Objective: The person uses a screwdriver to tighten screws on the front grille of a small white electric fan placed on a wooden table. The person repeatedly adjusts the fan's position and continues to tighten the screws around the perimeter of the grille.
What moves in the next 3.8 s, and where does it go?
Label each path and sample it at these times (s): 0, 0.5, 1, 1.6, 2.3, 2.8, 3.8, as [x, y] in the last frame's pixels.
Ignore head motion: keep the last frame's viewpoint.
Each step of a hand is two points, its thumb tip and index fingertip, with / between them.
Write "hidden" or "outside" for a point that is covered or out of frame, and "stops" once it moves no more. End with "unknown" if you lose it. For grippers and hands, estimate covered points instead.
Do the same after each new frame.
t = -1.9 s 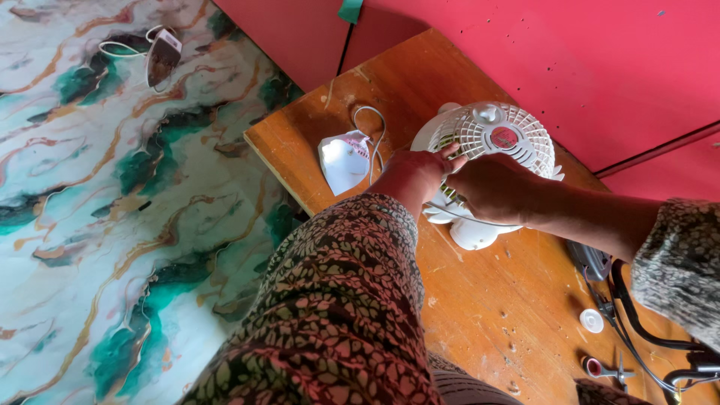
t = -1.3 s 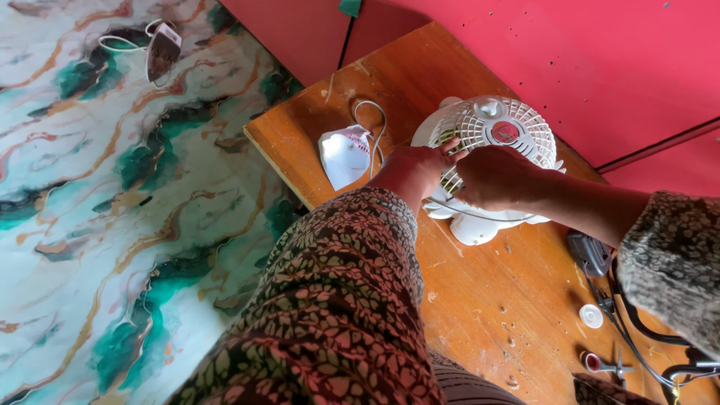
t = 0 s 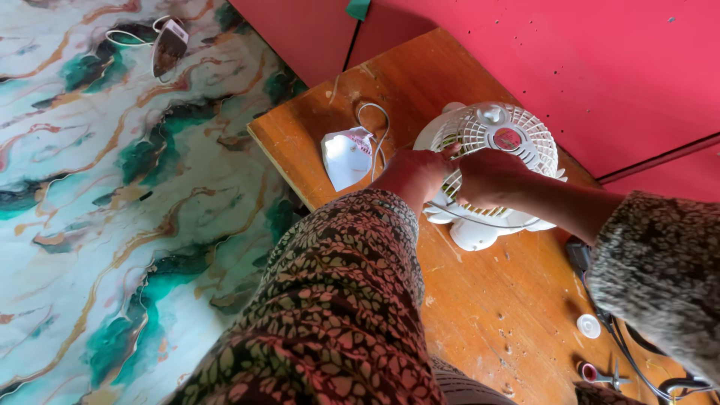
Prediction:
black-handled screwdriver: hidden [466, 189] [470, 188] [472, 192] [472, 203] [467, 209] hidden
left hand: [429, 180]/[465, 150] [431, 181]/[466, 156] [427, 185]/[467, 158] [425, 183]/[472, 161] [420, 192]/[473, 169] stops
right hand: [464, 203]/[474, 187] [467, 203]/[453, 164] [468, 200]/[448, 165] [472, 207]/[459, 173] [474, 216]/[472, 195] [481, 206]/[451, 183] [469, 201]/[473, 206]

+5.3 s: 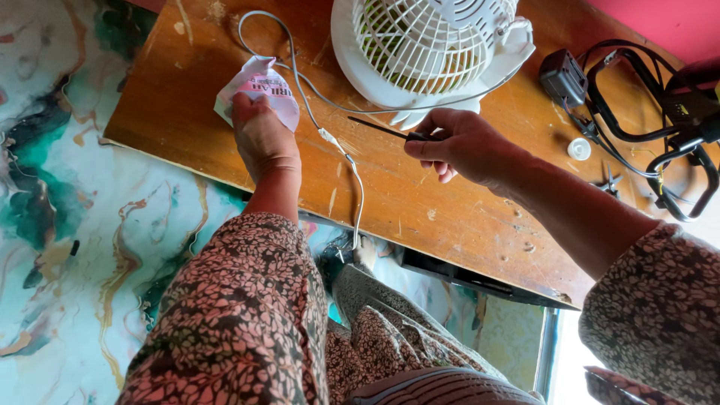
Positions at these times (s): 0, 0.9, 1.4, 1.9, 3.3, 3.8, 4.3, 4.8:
small white electric fan: [425, 47] [425, 47] [425, 47] [425, 47] hidden [409, 72] [412, 76] [415, 71]
black-handled screwdriver: [405, 135] [401, 155] [404, 159] [413, 158] [563, 31] [520, 54] [519, 63] [520, 62]
left hand: [258, 99]/[259, 102] [253, 97]/[242, 96] [239, 97]/[239, 100] [232, 104]/[232, 102] unknown
right hand: [409, 148]/[418, 148] [404, 168]/[414, 168] [407, 173]/[418, 173] [412, 176]/[423, 176] [539, 33]/[551, 24] [498, 61]/[507, 59] [498, 68]/[507, 65] [497, 69]/[506, 65]

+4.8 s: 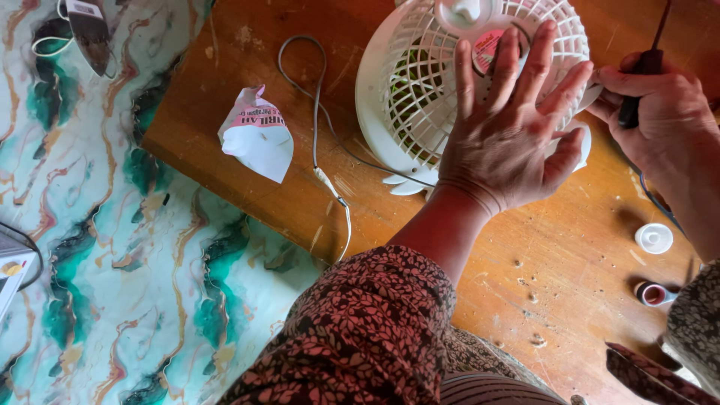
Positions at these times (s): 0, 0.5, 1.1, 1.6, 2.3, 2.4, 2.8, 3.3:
small white electric fan: [468, 88] [483, 90] [465, 77] [458, 80] [452, 85] [450, 86] [456, 76] [449, 61]
black-handled screwdriver: [650, 61] [646, 122] [649, 117] [638, 112] [639, 135] [638, 134] [653, 127] [640, 139]
left hand: [579, 128]/[581, 59] [551, 150]/[577, 110] [572, 106]/[575, 102] [555, 114]/[549, 124] [540, 105]/[544, 117] [544, 105]/[550, 111] [538, 92]/[558, 4] [490, 109]/[567, 2]
right hand: [608, 69]/[624, 64] [601, 130]/[620, 128] [611, 125]/[620, 119] [595, 127]/[604, 127] [599, 142]/[604, 147] [599, 142]/[605, 147] [640, 136]/[645, 143] [643, 164]/[661, 140]

